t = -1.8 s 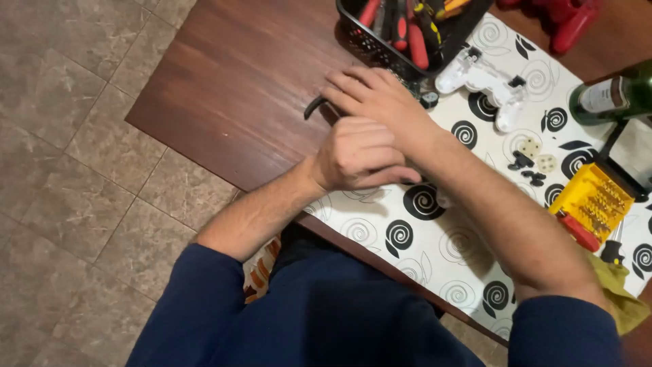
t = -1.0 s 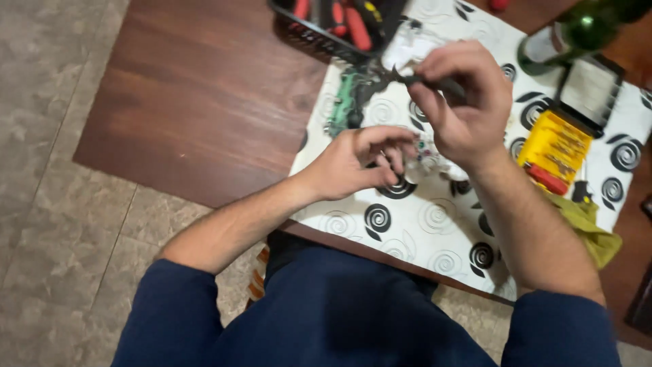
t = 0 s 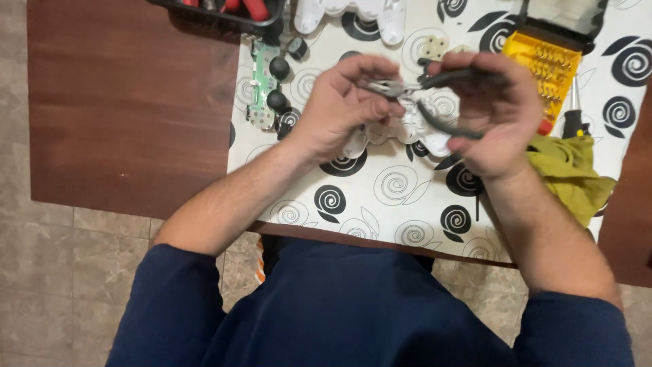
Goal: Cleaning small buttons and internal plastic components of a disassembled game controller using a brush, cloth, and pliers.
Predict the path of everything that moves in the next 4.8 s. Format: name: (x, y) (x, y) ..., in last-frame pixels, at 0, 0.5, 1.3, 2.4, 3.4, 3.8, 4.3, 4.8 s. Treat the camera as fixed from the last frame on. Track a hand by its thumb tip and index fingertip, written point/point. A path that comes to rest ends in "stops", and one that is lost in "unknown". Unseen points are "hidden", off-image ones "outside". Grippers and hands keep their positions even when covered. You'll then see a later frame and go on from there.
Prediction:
black-handled needle-nose pliers: (416, 92) (404, 98) (393, 94) (387, 98) (497, 92) (523, 98) (512, 104) (409, 184)
small black and pink controller button: hidden (378, 109) (378, 109) (377, 109) (428, 112) (435, 116) (421, 103) (417, 102)
left hand: (388, 107)/(393, 69) (371, 168)/(378, 66) (371, 168)/(377, 69) (372, 168)/(378, 70) (426, 140)/(430, 87) (452, 128)/(450, 105) (422, 105)/(423, 97) (424, 105)/(422, 96)
right hand: (450, 150)/(474, 60) (419, 122)/(429, 46) (402, 114)/(417, 48) (374, 113)/(409, 66) (598, 81)/(576, 39) (612, 94)/(575, 55) (595, 114)/(574, 51) (427, 224)/(423, 183)

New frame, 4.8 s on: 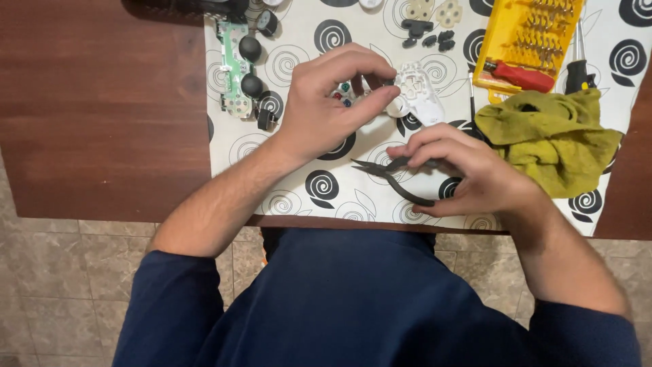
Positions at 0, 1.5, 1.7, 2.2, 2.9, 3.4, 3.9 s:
small black and pink controller button: (392, 84) (400, 102) (400, 100) (391, 83) (380, 75) stops
thin black paintbrush: (473, 114) (474, 118) (483, 132) (558, 59) (509, 61) (518, 70) (526, 57)
left hand: (395, 87)/(392, 78) (403, 112)/(399, 81) (401, 108)/(399, 93) (389, 93)/(392, 69) (380, 88)/(378, 60) (379, 86)/(371, 60) (378, 83)/(377, 42)
right hand: (416, 209)/(407, 168) (474, 129)/(484, 117) (483, 136)/(480, 116) (538, 68)/(497, 64) (459, 72)/(439, 77) (451, 63)/(431, 69) (470, 52)/(449, 52)

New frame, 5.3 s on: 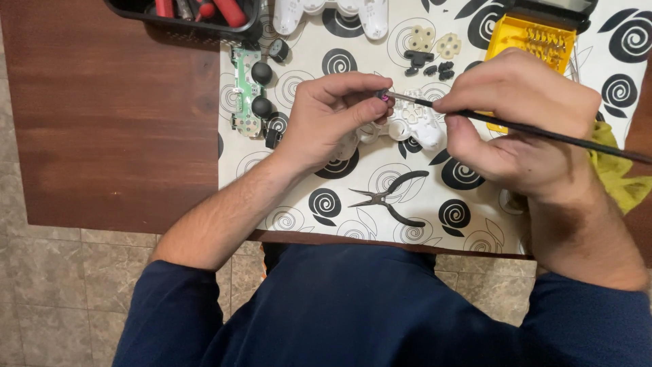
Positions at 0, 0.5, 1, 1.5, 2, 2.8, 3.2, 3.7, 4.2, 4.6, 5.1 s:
thin black paintbrush: (520, 127) (522, 116) (522, 118) (515, 127) (519, 124) (497, 120) (488, 114) (491, 108) (515, 107) (507, 117) (506, 109)
left hand: (384, 107)/(386, 82) (385, 108)/(388, 85) (383, 108)/(385, 83) (385, 111)/(389, 87) (385, 110)/(389, 86) (384, 107)/(389, 85) (378, 99)/(384, 74) (376, 94)/(376, 69) (380, 96)/(381, 73) (378, 95)/(381, 75) (375, 94)/(377, 74)
right hand: (447, 104)/(439, 103) (443, 93)/(448, 94) (439, 98)/(446, 99) (437, 103)/(435, 106) (438, 104)/(435, 107) (435, 113)/(432, 106) (432, 99)/(422, 104) (435, 97)/(419, 101) (438, 100)/(431, 104) (434, 99)/(429, 108) (438, 96)/(433, 99)

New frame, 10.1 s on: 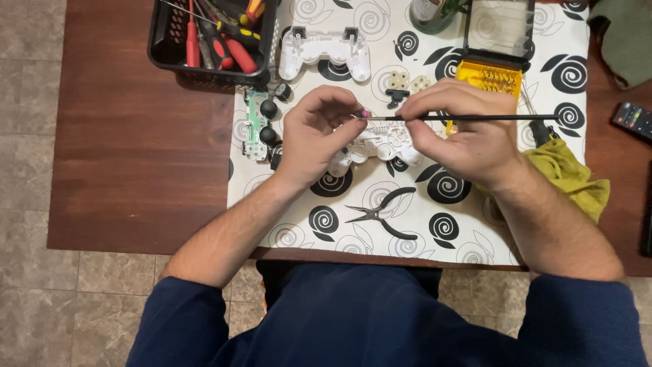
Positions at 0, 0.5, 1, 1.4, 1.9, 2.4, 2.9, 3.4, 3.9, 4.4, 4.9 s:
small black and pink controller button: (363, 113) (358, 110) (361, 114) (361, 115) (367, 117) (410, 140) (483, 171) (534, 179) hidden hidden hidden
thin black paintbrush: (458, 117) (467, 112) (467, 112) (467, 113) (479, 115) (475, 189) (482, 224) stops
yellow-green cloth: (566, 177) (566, 177) (566, 177) (566, 177) (566, 177) (566, 177) (566, 178) (552, 201) (552, 198) (535, 184) (528, 190)
left hand: (364, 121)/(353, 100) (358, 115)/(348, 97) (367, 121)/(349, 97) (368, 123)/(347, 98) (368, 129)/(355, 101) (408, 147)/(401, 120) (480, 174)/(482, 150) (527, 180)/(530, 159) (526, 170)/(535, 166) (530, 207)/(535, 163) (509, 170)/(522, 163)
right hand: (406, 113)/(403, 118) (413, 103)/(412, 110) (411, 104)/(411, 108) (410, 106)/(409, 110) (424, 109)/(420, 107) (467, 173)/(457, 169) (519, 201)/(509, 171) (521, 181)/(532, 170) (519, 172)/(530, 162) (506, 160)/(513, 155) (505, 161)/(506, 153)

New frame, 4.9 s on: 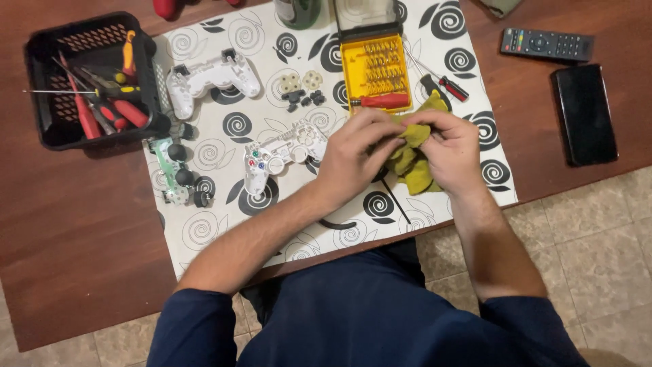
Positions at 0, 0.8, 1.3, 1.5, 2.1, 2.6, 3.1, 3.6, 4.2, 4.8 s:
small black and pink controller button: hidden hidden hidden hidden (408, 122) hidden hidden hidden (400, 127) (360, 144)
yellow-green cloth: (414, 153) (408, 151) (409, 151) (408, 155) (407, 156) (412, 151) (409, 154) (409, 156) (407, 158) (460, 148)
left hand: (402, 137)/(407, 128) (397, 128)/(402, 126) (403, 129)/(408, 121) (401, 126)/(407, 113) (406, 126)/(406, 112) (407, 129)/(411, 116) (404, 137)/(413, 126) (403, 137)/(413, 129) (397, 136)/(400, 115) (360, 153)/(361, 140)
right hand: (405, 127)/(405, 119) (406, 124)/(405, 117) (411, 123)/(406, 115) (402, 129)/(409, 115) (402, 127)/(410, 131) (411, 120)/(415, 116) (404, 130)/(412, 117) (403, 131)/(413, 119) (414, 133)/(424, 122) (517, 115)/(504, 96)

